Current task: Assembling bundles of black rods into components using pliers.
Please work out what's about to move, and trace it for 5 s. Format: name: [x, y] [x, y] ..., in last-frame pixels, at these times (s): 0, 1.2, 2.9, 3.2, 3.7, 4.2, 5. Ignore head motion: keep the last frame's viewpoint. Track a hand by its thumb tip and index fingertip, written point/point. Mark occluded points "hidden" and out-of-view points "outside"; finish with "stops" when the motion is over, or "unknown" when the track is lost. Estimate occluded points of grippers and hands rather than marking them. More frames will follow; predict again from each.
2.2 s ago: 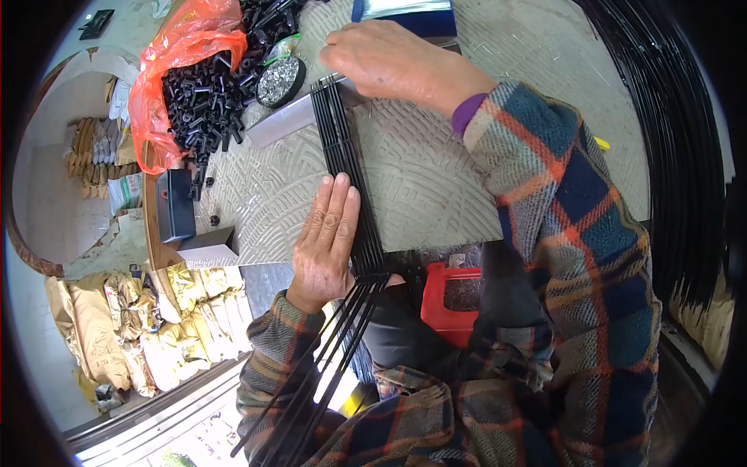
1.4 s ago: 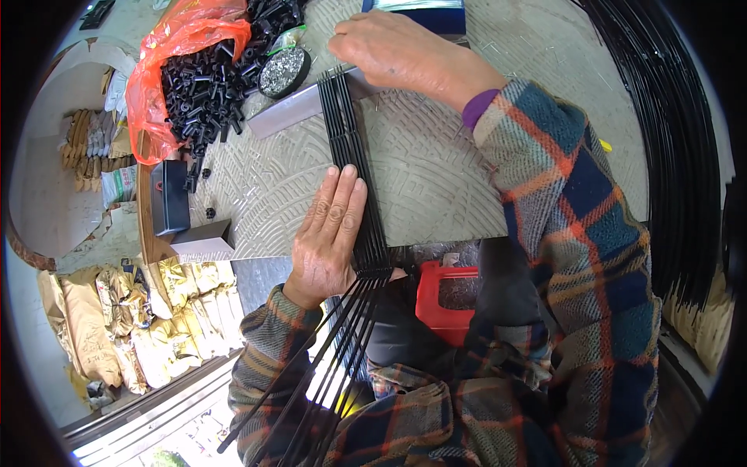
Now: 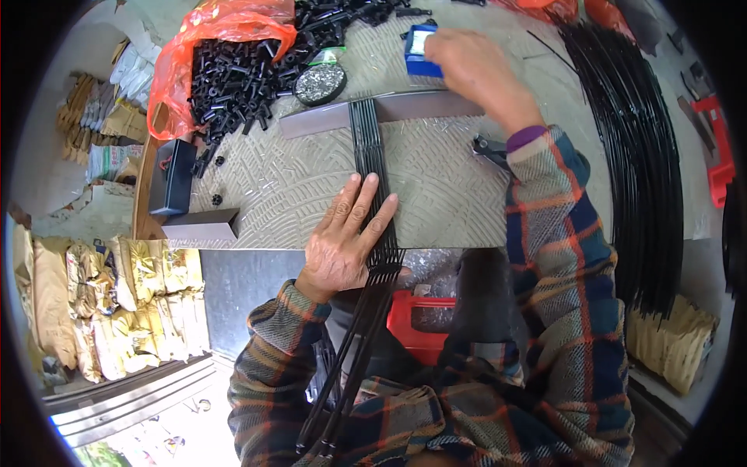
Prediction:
bundle of black hinged rods: [382, 228] [379, 224] [378, 223] [367, 269] stops
single black hinged rod: hidden hidden hidden outside [196, 429] [228, 361] [230, 371]
dark blue metal box: [172, 177] [172, 177] [172, 177] [172, 177] [172, 177] [176, 180] [180, 137]
left hand: [407, 263]/[391, 197] [408, 256]/[403, 187] [420, 234]/[399, 165] [325, 273]/[308, 235] [189, 416]/[183, 395] [227, 361]/[229, 351] [240, 347]/[244, 349]
right hand: [446, 58]/[436, 54] [375, 74]/[378, 69] unknown

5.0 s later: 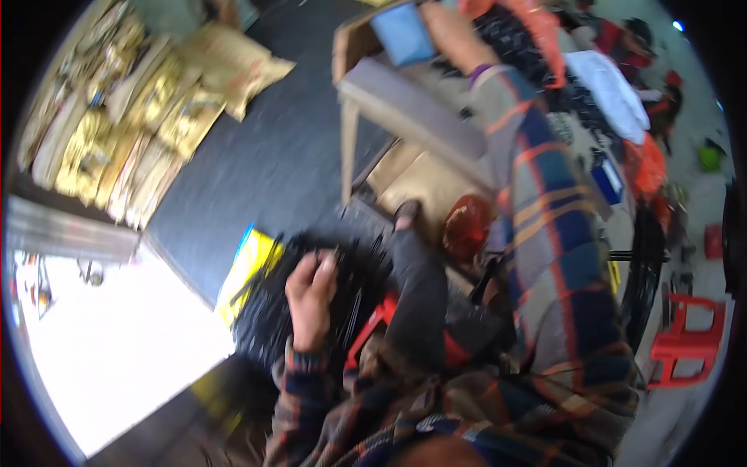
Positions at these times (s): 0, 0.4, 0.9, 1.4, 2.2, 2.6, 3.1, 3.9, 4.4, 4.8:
single black hinged rod: [307, 286] [314, 294] [332, 319] [399, 358] [430, 356] [445, 363] [424, 381] [364, 412] [357, 418] [345, 426]
dark blue metal box: [405, 33] [384, 49] [400, 63] stops
left hand: [327, 263]/[331, 268] [329, 282]/[335, 272] [348, 306]/[354, 293] [415, 352]/[420, 340] [451, 352]/[456, 342] [468, 363]/[471, 351] [469, 382]/[476, 371] [397, 380]/[392, 356] [380, 383]/[374, 360] [364, 391]/[364, 367]
right hand: [422, 21]/[422, 21] [408, 41]/[409, 37] [422, 281]/[406, 280] [459, 324]/[446, 329] [482, 327]/[470, 333] [489, 345]/[477, 338] [487, 361]/[479, 357] [463, 351]/[454, 356] [432, 353]/[426, 359] [440, 330]/[434, 324]

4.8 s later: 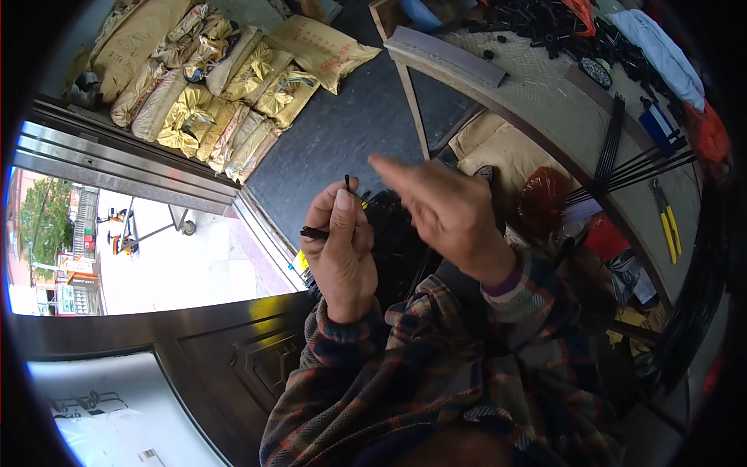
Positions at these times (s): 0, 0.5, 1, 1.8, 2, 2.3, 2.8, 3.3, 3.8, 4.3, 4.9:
single black hinged rod: [320, 233] [300, 235] [306, 246] [333, 259] [331, 269] [353, 244] [350, 201] [354, 210] [312, 162] [612, 363] [615, 155]
left hand: [340, 198]/[349, 184] [316, 201]/[331, 190] [320, 207]/[324, 190] [334, 210]/[331, 193] [339, 213]/[340, 200] [348, 193]/[349, 181] [364, 177]/[367, 171] [365, 192]/[368, 188] [350, 131]/[355, 123] [599, 231]/[559, 9] [567, 154]/[573, 140]
right hand: [422, 174]/[399, 146] [374, 211]/[354, 186] [376, 215]/[356, 185] [398, 212]/[368, 186] [382, 210]/[364, 207] [420, 201]/[410, 192] [496, 33]/[495, 26] [459, 4]/outside [388, 197]/[381, 152] unknown

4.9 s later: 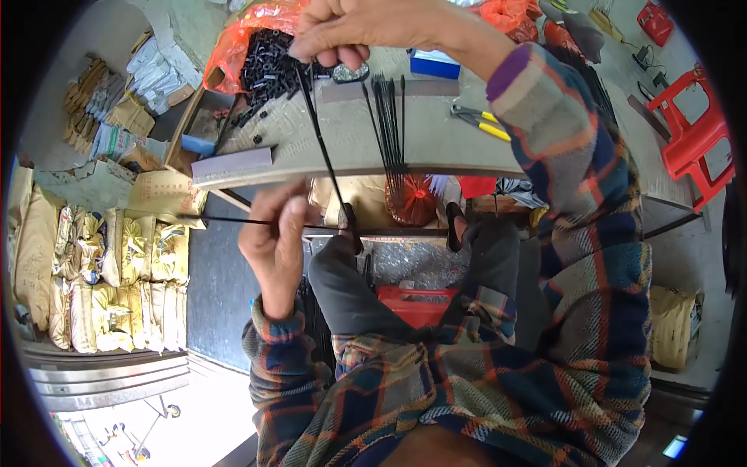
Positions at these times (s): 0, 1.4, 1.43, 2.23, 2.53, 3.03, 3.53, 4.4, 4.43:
thin silver wire pin: hidden hidden hidden hidden hidden [402, 75] [400, 76] [386, 70] [389, 72]
left hand: [293, 201]/[297, 182] [406, 178]/[405, 135] [406, 179]/[405, 135] [401, 183]/[405, 133] [394, 162]/[408, 128] [387, 156]/[406, 125] [405, 171]/[402, 126] [402, 170]/[398, 122] [402, 167]/[398, 122]
right hand: [300, 36]/[323, 42] [434, 50]/[436, 49] [434, 52]/[437, 51] [442, 52]/[443, 55] [441, 43]/[442, 43] [415, 74]/[411, 72] [415, 77]/[411, 75] [409, 73]/[402, 71] [407, 73]/[401, 71]

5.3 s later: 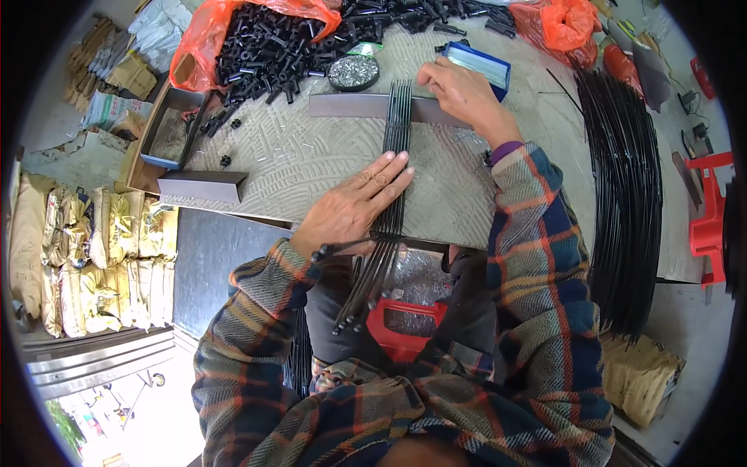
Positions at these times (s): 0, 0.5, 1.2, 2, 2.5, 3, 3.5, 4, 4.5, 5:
bundle of black hinged rods: [390, 214] [390, 213] [393, 215] [390, 215] [391, 225] [388, 227] [389, 229] [391, 225] [393, 220] [395, 217]
left hand: [372, 230]/[411, 170] [381, 210]/[412, 169] [383, 218]/[417, 173] [402, 249]/[410, 174] [407, 265]/[407, 187] stops
right hand: [431, 83]/[427, 80] [437, 87]/[426, 82] [432, 86]/[427, 84] [472, 63]/[475, 64] [428, 96]/[422, 95] [439, 91]/[426, 94] [423, 94]/[418, 93] [432, 94]/[437, 94] [445, 52]/[446, 49] [474, 58]/[472, 58]

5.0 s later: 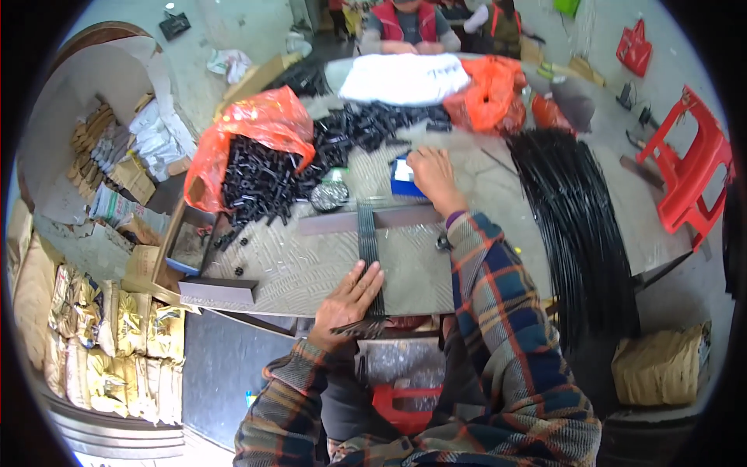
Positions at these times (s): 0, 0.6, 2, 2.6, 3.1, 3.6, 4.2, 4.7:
bundle of black hinged rods: [373, 301] [365, 318] [365, 339] [366, 339] [366, 343] [364, 347] [363, 347] [377, 326]
left hand: [385, 318]/[381, 275] [374, 316]/[383, 274] [365, 292]/[376, 275] [371, 310]/[390, 283] [375, 331]/[377, 285] [369, 323]/[371, 291] [375, 327]/[373, 293] [392, 341]/[394, 289]
right hand: [414, 162]/[413, 162] [458, 323]/[452, 325] [416, 288]/[386, 280] [410, 300]/[405, 293] [391, 315]/[378, 305] [424, 312]/[361, 311] [392, 314]/[365, 306] [367, 334]/[364, 323]

